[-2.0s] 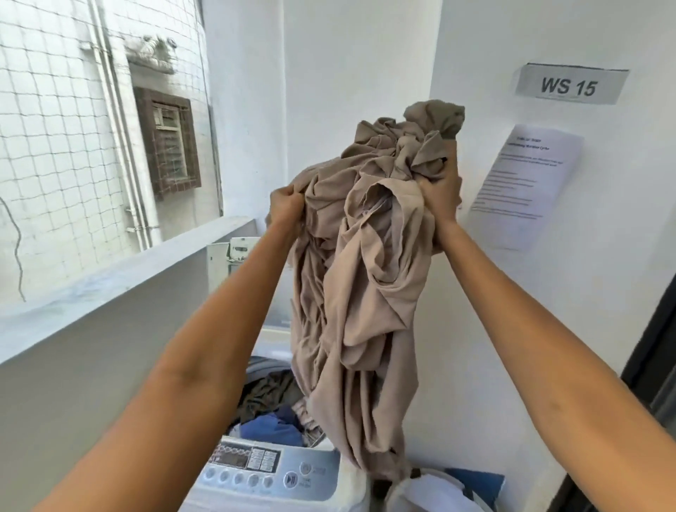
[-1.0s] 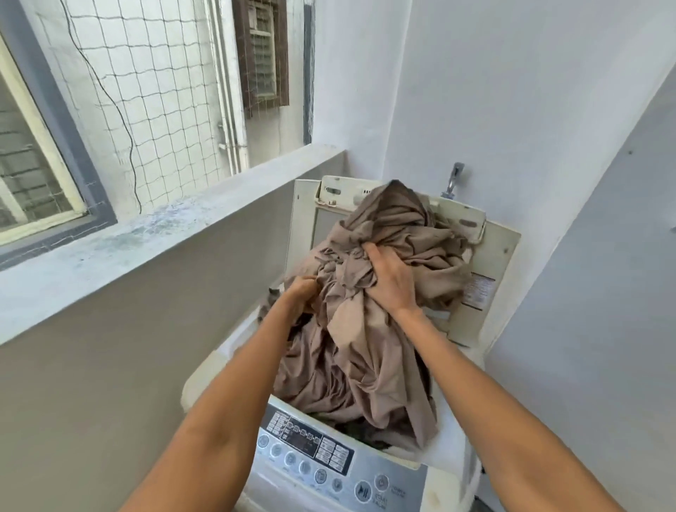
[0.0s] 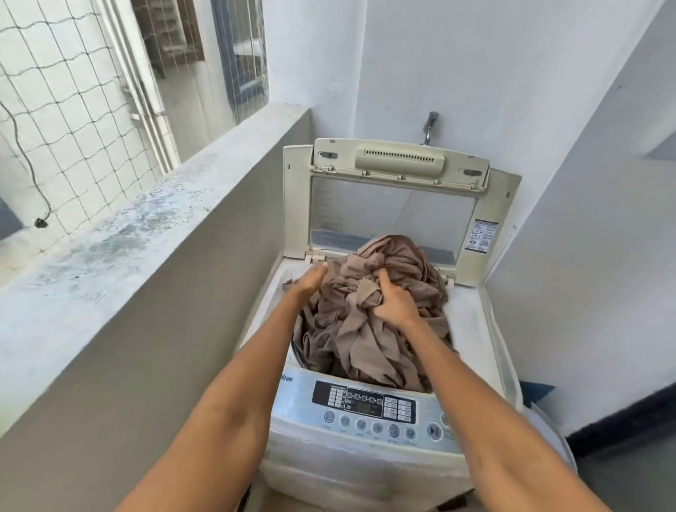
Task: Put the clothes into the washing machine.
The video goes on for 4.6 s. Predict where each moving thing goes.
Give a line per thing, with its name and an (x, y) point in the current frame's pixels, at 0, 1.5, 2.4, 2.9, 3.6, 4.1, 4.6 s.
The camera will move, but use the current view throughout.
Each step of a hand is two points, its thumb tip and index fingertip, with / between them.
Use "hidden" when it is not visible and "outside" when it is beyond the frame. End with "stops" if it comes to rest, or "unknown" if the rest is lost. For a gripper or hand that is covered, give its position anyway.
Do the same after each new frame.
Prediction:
large brown cloth: (370, 317) (366, 337) (358, 349) (358, 356) (347, 343) stops
left hand: (327, 265)/(331, 272) (342, 324)/(340, 304) (333, 331)/(321, 336) (375, 346)/(360, 329) (374, 313)/(370, 317) (513, 315)/(515, 322) (582, 405)/(576, 408)
right hand: (375, 305)/(380, 268) (357, 363)/(346, 328) (343, 353)/(340, 336) (374, 385)/(372, 359) (393, 328)/(394, 324) (528, 326)/(528, 326) (602, 410)/(594, 412)

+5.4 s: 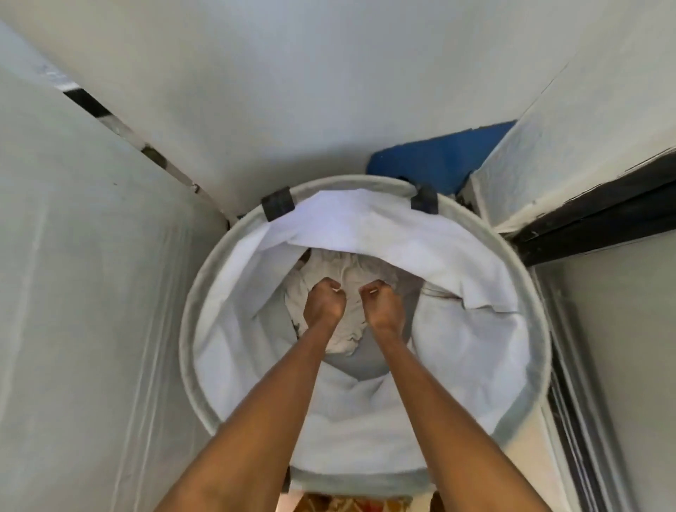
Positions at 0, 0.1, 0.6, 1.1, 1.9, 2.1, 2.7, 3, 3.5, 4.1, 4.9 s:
left hand: (336, 291)/(338, 285) (334, 282)/(333, 275) (309, 330)/(307, 322) (63, 322)/(140, 299) unknown
right hand: (366, 288)/(364, 293) (351, 276)/(355, 283) (321, 305)/(326, 322) unknown

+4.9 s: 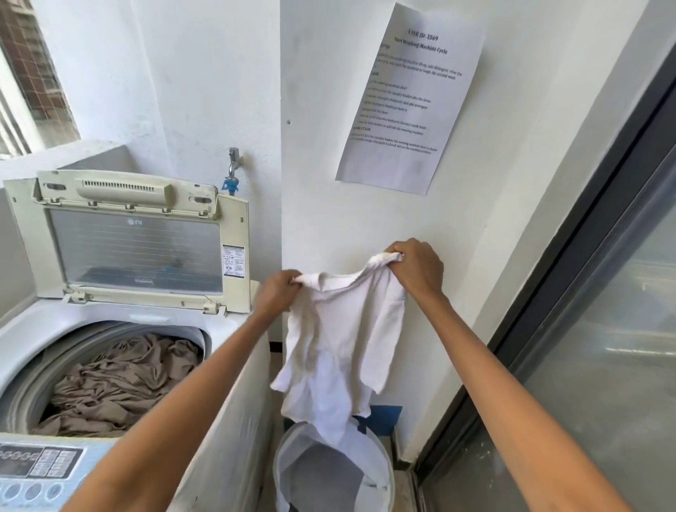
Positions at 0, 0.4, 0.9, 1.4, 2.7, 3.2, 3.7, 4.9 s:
small white shirt: (340, 343) (310, 338) (204, 294) (80, 223) (123, 368) (169, 385) (157, 388) (139, 390)
left hand: (297, 284)/(306, 287) (273, 253)/(283, 238) (196, 210)/(197, 199) (37, 135)/(34, 122) (118, 345)/(110, 339) (150, 395)/(131, 376) (137, 400)/(128, 377) (128, 351)/(127, 339)
right hand: (393, 254)/(386, 255) (357, 244)/(353, 240) (191, 194)/(182, 160) (146, 269)/(148, 268) (148, 346)/(169, 328) (160, 408)/(180, 408) (144, 403)/(173, 385) (133, 356)/(140, 342)

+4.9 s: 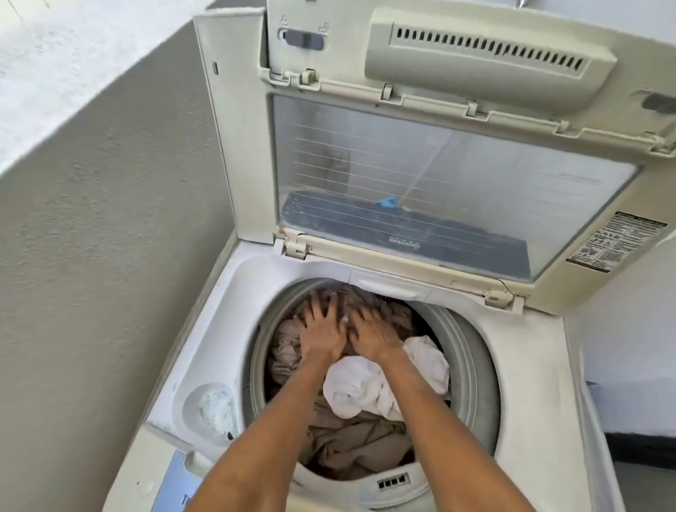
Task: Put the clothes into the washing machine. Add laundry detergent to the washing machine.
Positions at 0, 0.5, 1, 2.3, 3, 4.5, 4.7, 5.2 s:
large brown cloth: (343, 354) (345, 355) (338, 414) stops
detergent drawer: (389, 287) (389, 287) (388, 287) (388, 299) (385, 300) (392, 467) stops
left hand: (342, 316)/(331, 293) (363, 325)/(353, 315) (355, 275)/(367, 281) (347, 283)/(342, 290) (347, 303)/(348, 283) unknown
right hand: (350, 324)/(348, 300) (357, 339)/(359, 328) (418, 293)/(400, 290) (424, 317)/(406, 309) (429, 320)/(422, 304) unknown

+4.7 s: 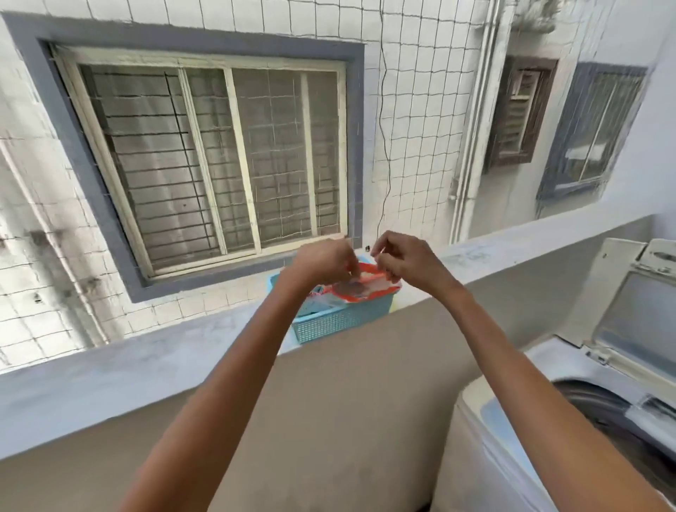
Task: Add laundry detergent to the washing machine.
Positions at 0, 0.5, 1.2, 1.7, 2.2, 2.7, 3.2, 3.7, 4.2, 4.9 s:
orange detergent packet: (357, 285) (356, 281) (360, 274) (361, 275) (365, 281) (372, 279) (370, 282) (373, 283) (372, 281) (358, 278)
small spoon: hidden hidden hidden hidden hidden hidden hidden hidden (393, 290) (452, 288)
left hand: (355, 273)/(359, 267) (343, 254)/(354, 251) (354, 275)/(366, 250) (343, 295)/(362, 259) (344, 296)/(363, 263) (347, 294)/(361, 260) (352, 294)/(367, 260) (355, 291)/(367, 260) (354, 290)/(362, 263) (386, 260)/(395, 251)
right hand: (381, 257)/(373, 256) (358, 283)/(370, 277) (355, 270)/(371, 263) (364, 266)/(386, 265) (364, 267)/(381, 289) (392, 286)/(404, 295) (362, 264)/(378, 277) (384, 278)/(393, 291) (401, 291)/(400, 295) (482, 290)/(480, 298)

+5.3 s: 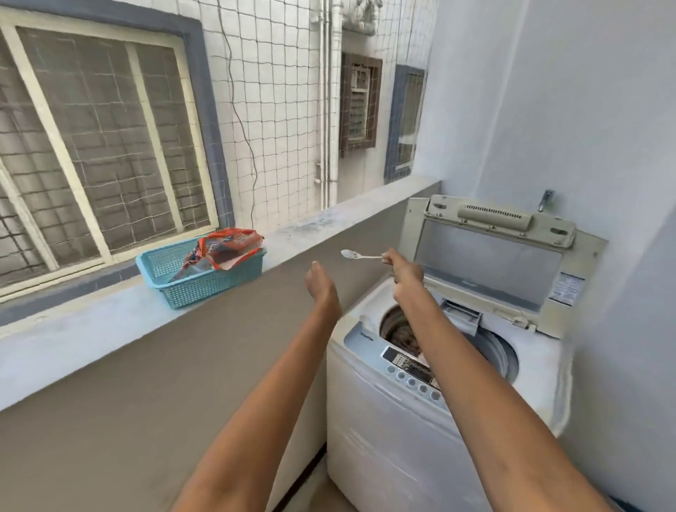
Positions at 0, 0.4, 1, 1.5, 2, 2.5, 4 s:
small spoon: (361, 255) (424, 279) (466, 304) (468, 310) (464, 310) (456, 282) hidden
left hand: (319, 266)/(330, 265) (382, 283)/(388, 287) (439, 304)/(442, 309) (448, 320)/(453, 309) (448, 323)/(451, 308) (423, 292)/(422, 283) (191, 257)/(205, 252)
right hand: (383, 254)/(383, 259) (429, 280)/(429, 287) (477, 308)/(476, 315) (477, 315)/(475, 321) (469, 314)/(471, 318) (469, 292)/(470, 298) (228, 242)/(236, 246)

